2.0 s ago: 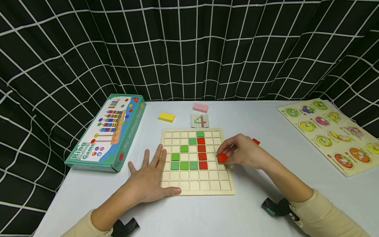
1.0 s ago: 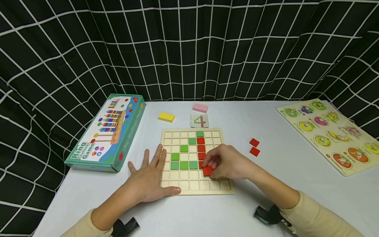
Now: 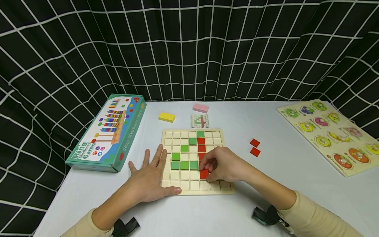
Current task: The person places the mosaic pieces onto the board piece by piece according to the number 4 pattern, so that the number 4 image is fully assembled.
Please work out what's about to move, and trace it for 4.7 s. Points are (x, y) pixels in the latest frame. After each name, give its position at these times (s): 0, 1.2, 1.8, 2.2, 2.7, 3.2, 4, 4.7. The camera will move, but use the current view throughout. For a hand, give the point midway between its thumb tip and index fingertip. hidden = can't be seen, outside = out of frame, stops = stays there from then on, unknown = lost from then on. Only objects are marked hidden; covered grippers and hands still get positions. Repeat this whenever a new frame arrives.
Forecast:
right hand: (209, 177) (228, 151) (241, 139) (252, 137) (257, 142) (258, 143) (256, 144) (251, 142)

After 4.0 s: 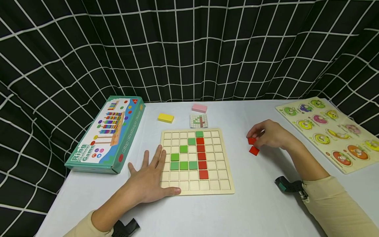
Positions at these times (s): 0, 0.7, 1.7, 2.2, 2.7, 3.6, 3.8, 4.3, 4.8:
red square tile: (252, 140) (247, 140) (231, 149) (220, 160) (210, 173) (206, 184) stops
right hand: (255, 143) (250, 141) (235, 151) (223, 162) (216, 176) (212, 185) (212, 186) (212, 183) (223, 167)

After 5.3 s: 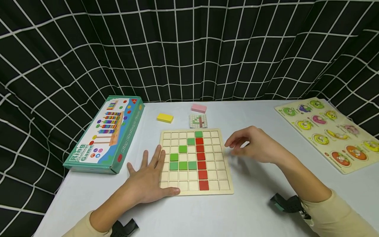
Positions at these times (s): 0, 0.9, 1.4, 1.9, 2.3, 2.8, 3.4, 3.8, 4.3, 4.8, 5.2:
red square tile: hidden (253, 151) (253, 151) (253, 150) (251, 150) (247, 148) (232, 151) (223, 154) (213, 160) (212, 163) (212, 164)
right hand: (234, 151) (257, 149) (257, 153) (257, 153) (255, 152) (250, 150) (237, 153) (227, 157) (219, 163) (217, 165) (218, 166)

